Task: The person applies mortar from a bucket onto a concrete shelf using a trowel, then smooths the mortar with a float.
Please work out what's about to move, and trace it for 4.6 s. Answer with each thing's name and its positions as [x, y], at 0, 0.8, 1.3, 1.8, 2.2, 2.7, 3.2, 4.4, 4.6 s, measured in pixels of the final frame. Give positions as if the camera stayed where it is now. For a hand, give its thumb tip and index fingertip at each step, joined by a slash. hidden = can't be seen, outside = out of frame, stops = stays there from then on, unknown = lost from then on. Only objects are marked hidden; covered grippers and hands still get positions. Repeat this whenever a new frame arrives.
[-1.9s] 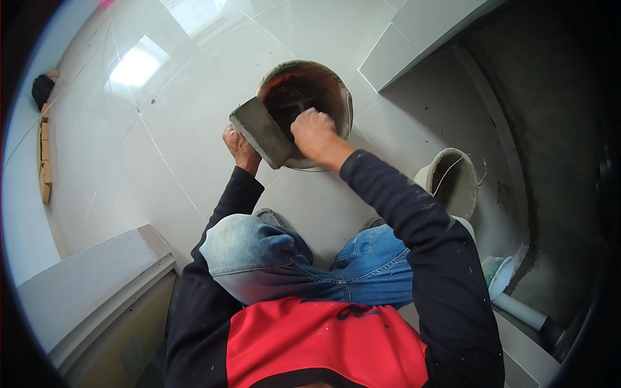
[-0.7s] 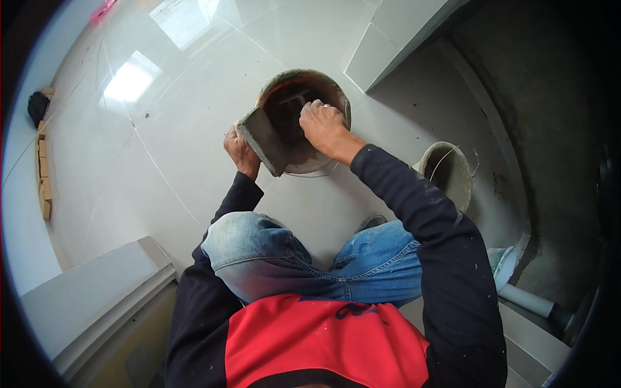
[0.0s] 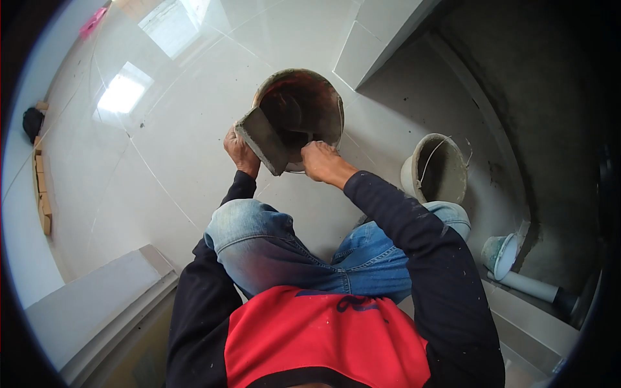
steel trowel with wooden handle: [307, 136] [306, 121] [297, 124] [307, 113] [319, 108] [323, 119] [318, 148] [335, 57] [325, 87]
rectangular plastering float: [263, 141] [262, 141] [264, 138] [266, 140] [278, 142] [280, 141] [279, 140] [279, 91] [289, 84]
orange mortar-caked bucket: [298, 118] [299, 116] [300, 115] [304, 118] [315, 121] [317, 118] [315, 117] [307, 109] [307, 109]
left hand: [239, 121]/[251, 130] [241, 122]/[251, 130] [242, 119]/[251, 125] [246, 120]/[254, 128] [255, 119]/[263, 125] [257, 119]/[265, 130] [260, 120]/[267, 129] [267, 80]/[283, 73] [281, 64]/[300, 57]
right hand: [310, 161]/[311, 159] [316, 142]/[317, 142] [314, 150]/[315, 146] [318, 135]/[321, 135] [327, 135]/[329, 136] [333, 148]/[335, 147] [326, 168]/[336, 171] [341, 132]/[342, 106] [335, 141]/[344, 117]

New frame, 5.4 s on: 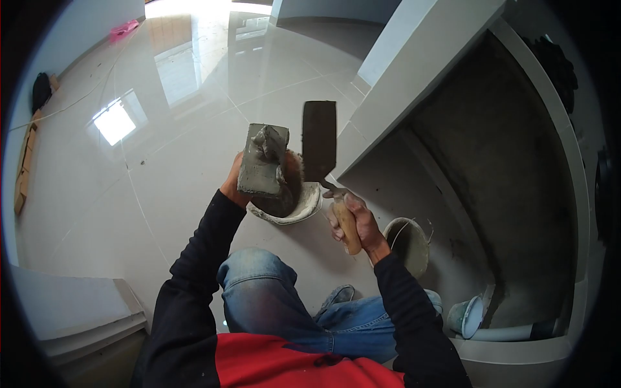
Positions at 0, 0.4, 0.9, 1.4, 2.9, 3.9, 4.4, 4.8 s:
steel trowel with wooden handle: [320, 153] [306, 165] [292, 184] [356, 132] [411, 131] [565, 188] [563, 207] [570, 209]
rectangular plastering float: [264, 160] [253, 168] [258, 165] [269, 159] [256, 123] [265, 156] [280, 159] [299, 165]
left hand: [260, 144]/[272, 142] [247, 153]/[261, 150] [271, 151]/[286, 145] [273, 140]/[281, 145] [246, 110]/[267, 114] [277, 158]/[277, 145] [294, 164]/[291, 144] [315, 172]/[310, 153]
right hand: [349, 195]/[327, 200] [330, 197]/[313, 201] [332, 210]/[313, 220] [394, 174]/[381, 178] [436, 155]/[448, 143] [561, 202]/[565, 208] [554, 224]/[557, 230] [563, 226]/[565, 234]

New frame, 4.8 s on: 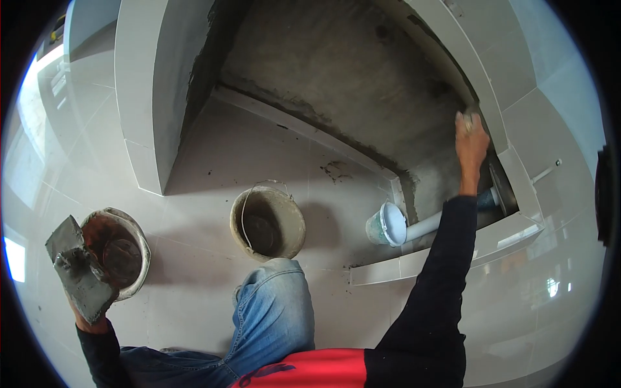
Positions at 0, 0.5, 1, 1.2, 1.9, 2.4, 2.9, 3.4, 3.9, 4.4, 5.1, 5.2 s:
steel trowel with wooden handle: [460, 89] [437, 58] [432, 69] [448, 67] [451, 75] [444, 95] [186, 274] [158, 275] [236, 151] [396, 64] [435, 59] [440, 70]
rectangular plastering float: [81, 270] [85, 261] [87, 259] [88, 265] [91, 271] [94, 272] [71, 237] [73, 260] [152, 309] [120, 282] [132, 252] [132, 254]
left hand: [94, 263]/[81, 245] [76, 252]/[80, 235] [73, 248]/[86, 235] [73, 252]/[87, 239] [72, 252]/[90, 238] [74, 255]/[93, 242] [41, 211]/[68, 201] [37, 232]/[59, 224] [109, 241]/[127, 266] [97, 237]/[109, 226] [113, 219]/[127, 217] [112, 219]/[128, 217]
right hand: [456, 114]/[464, 121] [434, 83]/[444, 87] [426, 97]/[434, 102] [443, 96]/[450, 101] [441, 106]/[446, 111] [436, 117]/[443, 116] [226, 270]/[225, 257] [180, 251]/[183, 230] [292, 157]/[292, 132] [403, 98]/[411, 91] [435, 84]/[440, 93] [438, 95]/[442, 102]

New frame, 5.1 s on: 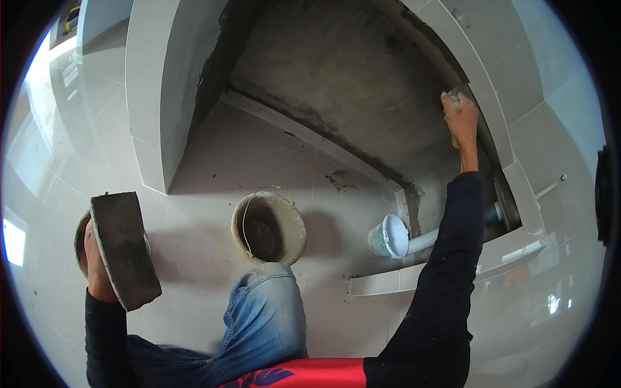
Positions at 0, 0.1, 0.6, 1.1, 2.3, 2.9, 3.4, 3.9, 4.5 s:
steel trowel with wooden handle: [444, 70] [448, 81] [428, 55] [464, 114] [462, 92] [222, 189] [200, 214] [92, 241] [97, 235]
rectangular plastering float: [126, 250] [126, 253] [129, 258] [116, 260] [146, 251] [149, 240] [95, 230] [78, 281] [69, 188]
left hand: [109, 217]/[124, 216] [108, 218]/[124, 216] [114, 225]/[128, 226] [104, 229]/[118, 228] [134, 217]/[146, 217] [130, 219]/[153, 216] [82, 213]/[102, 200] [72, 238]/[83, 207] [73, 211]/[88, 191]
right hand: [443, 96]/[449, 106] [446, 107]/[450, 115] [418, 79]/[425, 84] [446, 133]/[447, 142] [460, 120]/[467, 127] [252, 230]/[258, 220] [231, 248]/[233, 235] [171, 265]/[210, 294] [134, 262]/[126, 244]

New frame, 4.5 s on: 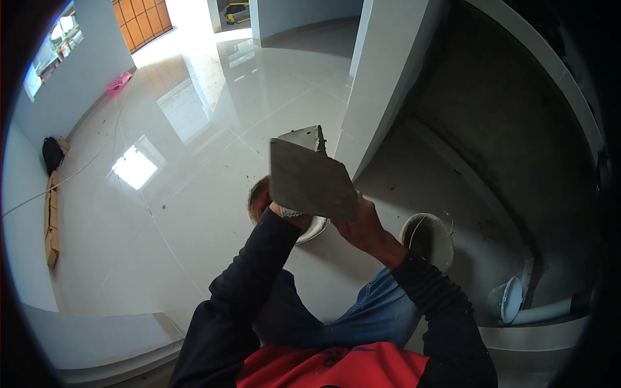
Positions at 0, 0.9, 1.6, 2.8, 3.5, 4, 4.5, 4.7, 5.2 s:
steel trowel with wooden handle: [316, 184] [352, 188] [541, 177] [586, 169] [587, 183] [584, 161] [572, 129] [581, 160] [582, 150]
rectangular plastering float: [301, 144] [294, 163] [339, 205] [337, 205] [341, 206] stops
left hand: [299, 160]/[316, 153] [253, 144]/[271, 156] [328, 163]/[332, 184] [328, 164]/[329, 183] [333, 165]/[331, 185] stops
right hand: [337, 214]/[341, 198] [373, 223]/[380, 216] [531, 215]/[535, 224] [578, 189]/[577, 199] [574, 202]/[574, 213] [578, 184]/[578, 193] [567, 149]/[569, 160] [570, 186]/[569, 200] [576, 173]/[576, 187]

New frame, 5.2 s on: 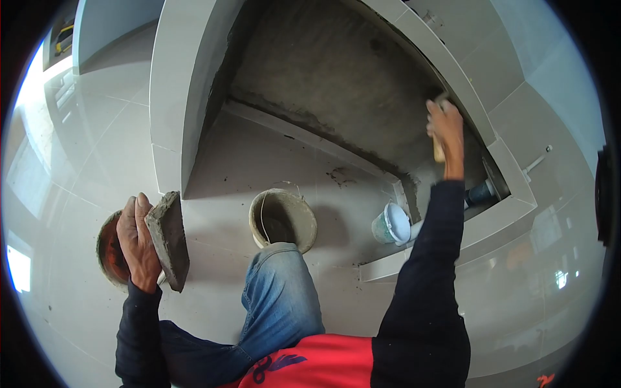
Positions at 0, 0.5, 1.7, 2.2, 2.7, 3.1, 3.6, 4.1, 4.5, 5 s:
steel trowel with wooden handle: [435, 80] [232, 183] [154, 271] [146, 261] [128, 260] [134, 262] [126, 266] [140, 282] [136, 276] [140, 275]
rectangular plastering float: [169, 240] [67, 238] [134, 303] [124, 307] [121, 316] [125, 317] [123, 321] [123, 320] [129, 324] [131, 323]
orange mortar-caked bucket: [113, 250] [113, 250] [113, 250] [136, 279] [137, 269] [142, 270] [142, 269] [137, 269] [140, 274] [139, 274]
left hand: [138, 196]/[148, 222] [45, 239]/[53, 224] [128, 294]/[134, 287] [113, 281]/[108, 275] [110, 286]/[105, 271] [115, 285]/[109, 270] [112, 288]/[106, 274] [111, 289]/[104, 274] [115, 291]/[109, 279] [116, 293]/[109, 279]
right hand: [430, 102]/[433, 114] [264, 224]/[272, 218] [166, 265]/[165, 258] [164, 261]/[156, 255] [138, 284]/[140, 273] [151, 281]/[149, 277] [141, 281]/[138, 273] [161, 291]/[156, 288] [154, 286]/[153, 283] [155, 289]/[152, 284]

